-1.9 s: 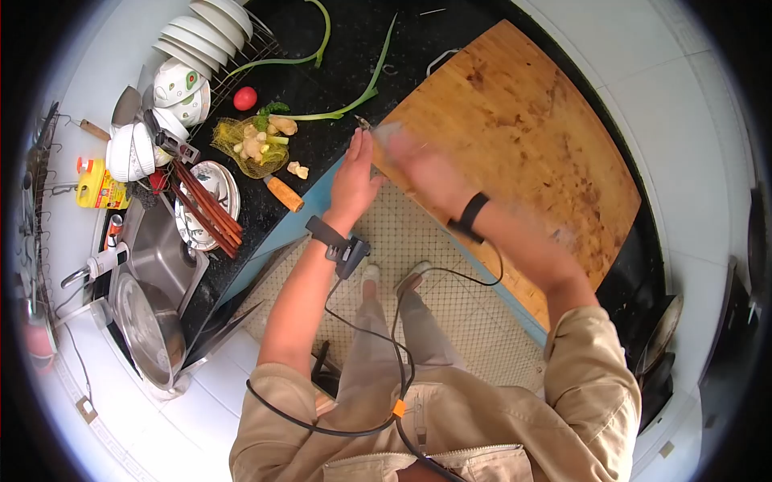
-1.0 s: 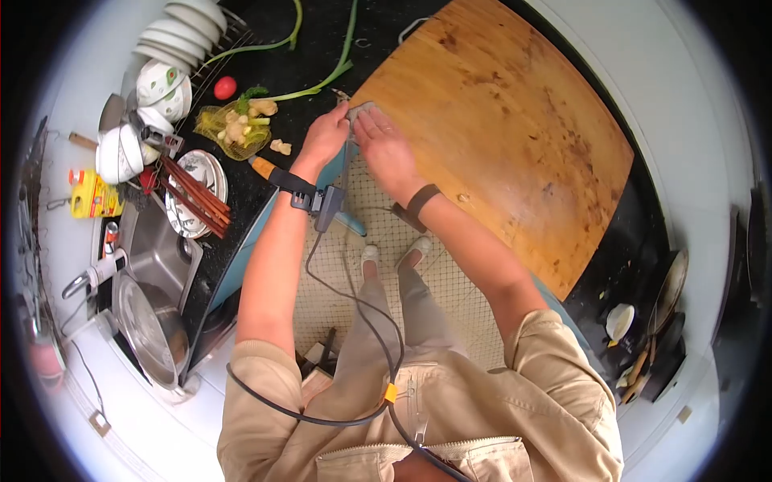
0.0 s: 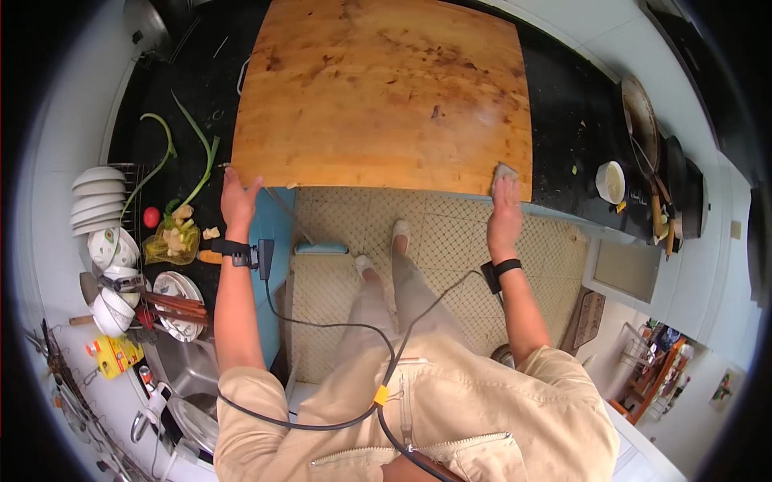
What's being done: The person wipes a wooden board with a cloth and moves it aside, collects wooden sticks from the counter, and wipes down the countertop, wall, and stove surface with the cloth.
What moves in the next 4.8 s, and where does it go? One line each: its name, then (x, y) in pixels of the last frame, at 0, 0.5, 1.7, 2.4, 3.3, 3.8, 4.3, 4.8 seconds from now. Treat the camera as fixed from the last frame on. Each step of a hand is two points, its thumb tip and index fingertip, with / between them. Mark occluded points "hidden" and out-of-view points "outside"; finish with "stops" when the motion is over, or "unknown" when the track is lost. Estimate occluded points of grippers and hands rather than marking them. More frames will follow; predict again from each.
small gray cloth: (505, 175) (479, 154) (304, 97) (341, 65) (524, 38) outside (457, 10) outside
left hand: (258, 175)/(230, 164) (260, 174)/(235, 161) (485, 250)/(489, 222) (424, 226)/(434, 220) (439, 166)/(444, 163) (437, 166)/(446, 156) (423, 152)/(424, 150) (404, 125)/(405, 127)
right hand: (495, 197)/(495, 174) (471, 179)/(475, 157) (309, 111)/(298, 93) (347, 81)/(340, 69) (519, 40)/(521, 38) outside (462, 11)/(460, 5) outside

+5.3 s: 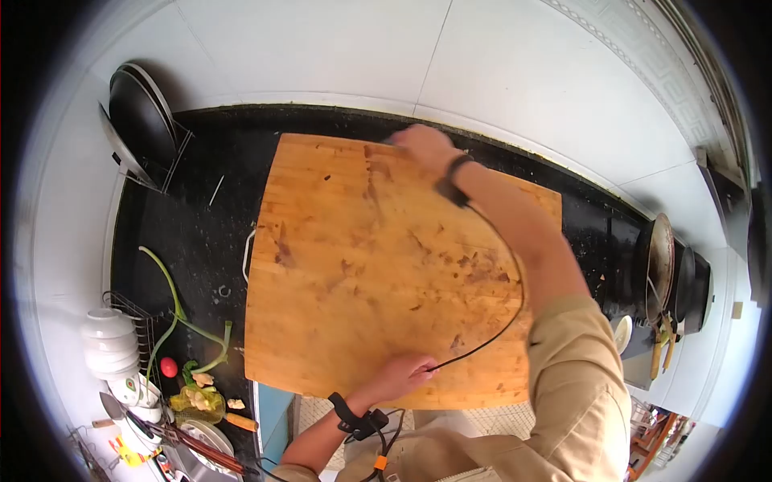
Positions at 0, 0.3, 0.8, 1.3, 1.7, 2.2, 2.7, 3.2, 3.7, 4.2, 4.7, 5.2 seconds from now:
small gray cloth: (392, 141) (525, 174) (325, 123) (420, 140) (481, 157) (587, 237) (444, 146) (537, 177) (601, 206) (576, 275) (581, 297) (581, 297)
left hand: (432, 372)/(435, 367) (454, 372)/(452, 368) (429, 365)/(429, 361) (424, 364)/(423, 360) (490, 379)/(488, 373) (534, 383)/(535, 377) (513, 368)/(512, 363) (511, 362)/(508, 359) (541, 379)/(542, 376) (556, 364)/(556, 362) (336, 407)/(326, 403) (317, 395)/(321, 383)
right hand: (405, 146)/(400, 142) (531, 182)/(534, 179) (339, 113)/(332, 108) (327, 137)/(323, 135) (494, 168)/(483, 162) (594, 235)/(592, 231) (459, 143)/(449, 139) (557, 188)/(555, 187) (614, 203)/(610, 195) (578, 287)/(575, 275) (548, 355)/(546, 349) (541, 356)/(536, 357)

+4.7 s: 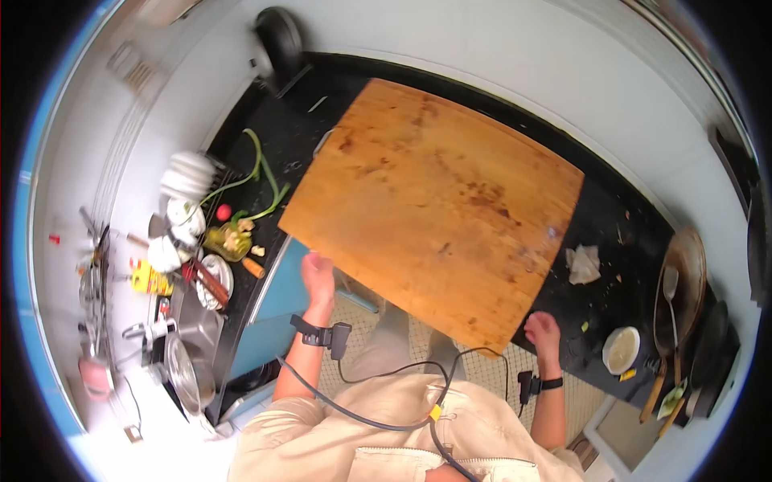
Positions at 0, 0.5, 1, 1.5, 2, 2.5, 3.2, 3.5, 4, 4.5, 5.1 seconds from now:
large wooden cutting board: (437, 205) (438, 206) (471, 103) (487, 80) (488, 65) (455, 133) (432, 181) (426, 187) (431, 192) (416, 197) (293, 283)
left hand: (328, 254)/(323, 252) (320, 244)/(329, 243) (253, 70)/(263, 82) (286, 8)/(299, 18) outside (270, 71)/(283, 71) (273, 189)/(281, 170) (278, 199)/(282, 196) (283, 202)/(305, 194) (284, 234)/(287, 229) (217, 422)/(210, 399)
right hand: (532, 315)/(533, 312) (521, 302)/(518, 305) (643, 223)/(628, 235) (652, 175)/(640, 188) (689, 246)/(674, 254) (611, 193)/(582, 198) (553, 266)/(536, 273) (546, 272)/(528, 275) (549, 273)/(531, 277) (546, 285)/(532, 284) (465, 379)/(456, 346)

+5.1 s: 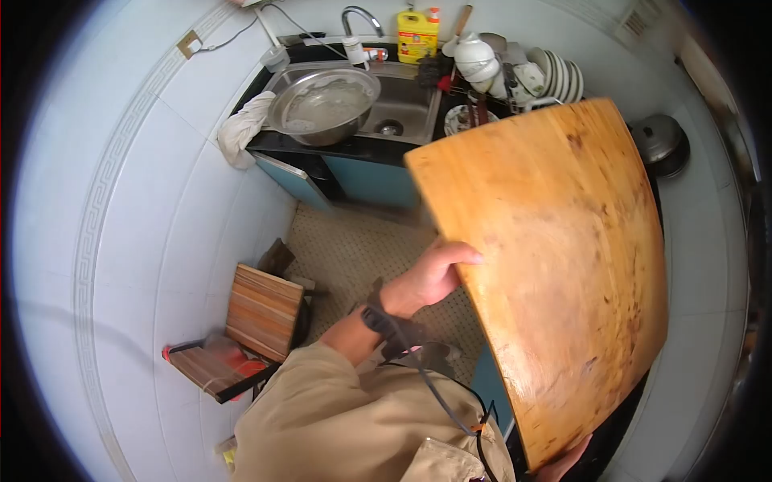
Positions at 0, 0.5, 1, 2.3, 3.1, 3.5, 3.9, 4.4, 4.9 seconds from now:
large wooden cutting board: (561, 259) (318, 162) (307, 136) (345, 92) stops
bundle of thin chopsticks: (595, 406) (595, 406) (595, 406) (595, 406) (588, 415) (600, 412) (606, 393) (602, 363) (620, 394)
long wooden slat: (598, 290) (598, 290) (598, 290) (598, 290) (614, 284) (621, 273) (616, 241) (632, 338) (640, 365)
long wooden slat: (620, 333) (620, 333) (620, 333) (620, 333) (620, 333) (620, 333) (620, 333) (620, 328) (643, 376)
short wooden slat: (601, 242) (601, 242) (601, 242) (601, 242) (601, 242) (601, 242) (603, 243) (626, 328) hidden
short wooden slat: (600, 386) (600, 386) (600, 386) (600, 386) (600, 386) (600, 386) (606, 380) (607, 366) (628, 381)
left hand: (477, 252)/(494, 228) (172, 219)/(178, 193) (190, 178)/(197, 167) (432, 241)/(439, 242) (601, 310)/(608, 285) (607, 274)/(609, 266) (602, 248)/(604, 239) (614, 328)/(622, 321) (630, 379)/(631, 378)
right hand: (593, 434)/(586, 414) (470, 248)/(456, 246) (402, 147)/(413, 166) (559, 401)/(562, 401) (578, 416)/(578, 422) (593, 413)/(592, 414) (591, 393)/(590, 400) (589, 375)/(590, 382) (616, 385)/(610, 380)

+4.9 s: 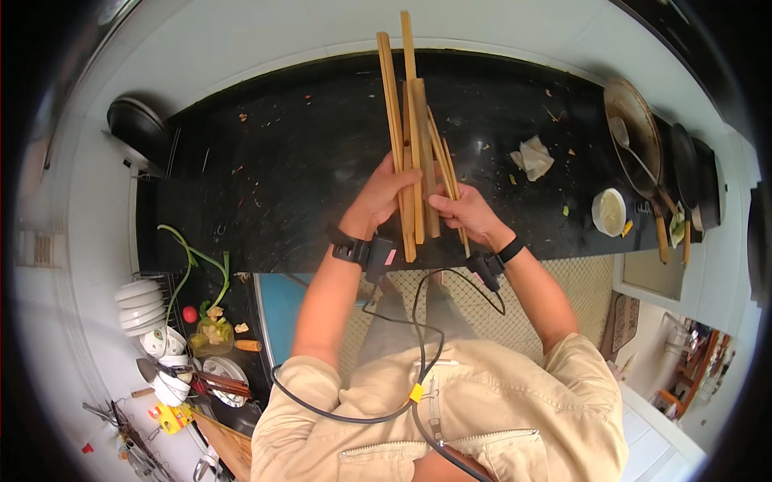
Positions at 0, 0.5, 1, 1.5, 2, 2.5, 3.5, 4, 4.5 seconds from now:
bundle of thin chopsticks: (449, 175) (577, 242) (584, 407) (562, 452) (589, 444) (596, 435) hidden hidden hidden
long wooden slat: (396, 139) (550, 158) (634, 299) (638, 379) (650, 382) (657, 376) (657, 374) (667, 378) (542, 449)
long wooden slat: (414, 127) (578, 161) (647, 306) (644, 383) (653, 386) (659, 382) (660, 378) (670, 375) (568, 439)
short wooden slat: (426, 157) (547, 184) (613, 299) (626, 372) (640, 377) hidden hidden hidden hidden
left hand: (420, 166)/(420, 146) (551, 224)/(549, 205) (595, 328)/(608, 313) (617, 388)/(626, 381) (637, 389)/(644, 382) (654, 379)/(658, 374) (662, 372)/(664, 370) (662, 375)/(665, 373) (551, 444)/(552, 443)
right hand: (432, 193)/(427, 192) (553, 256)/(550, 239) (581, 393)/(578, 391) (561, 444)/(559, 442) (582, 439)/(580, 436) (586, 437)/(583, 437) (631, 403)/(632, 400) (683, 377)/(685, 369) (623, 409)/(617, 396)

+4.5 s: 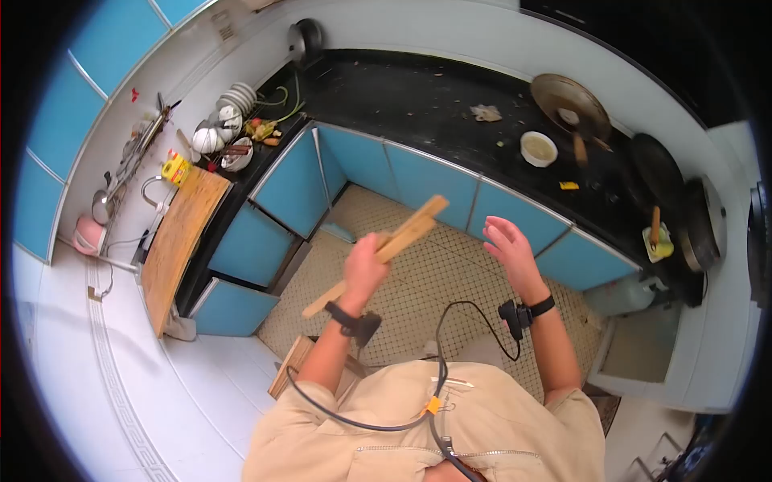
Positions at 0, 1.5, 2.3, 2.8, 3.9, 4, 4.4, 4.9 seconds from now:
small gray cloth: (485, 113) (316, 102) (329, 92) (399, 101) (385, 78) (340, 66) (344, 73) (319, 68)
long wooden slat: (374, 261) (286, 148) (287, 132) (293, 116) (291, 108) stops
long wooden slat: (404, 229) (294, 136) (295, 123) (299, 106) (290, 101) stops
left hand: (386, 252)/(386, 236) (288, 148)/(283, 147) (290, 132)/(285, 131) (296, 116)/(290, 115) (296, 106)/(294, 108) stops
right hand: (493, 226)/(490, 216) (317, 104)/(317, 99) (329, 92)/(328, 88) (395, 102)/(397, 97) (384, 75)/(382, 70) (341, 68)/(339, 64) (344, 76)/(345, 73) (321, 70)/(321, 67)

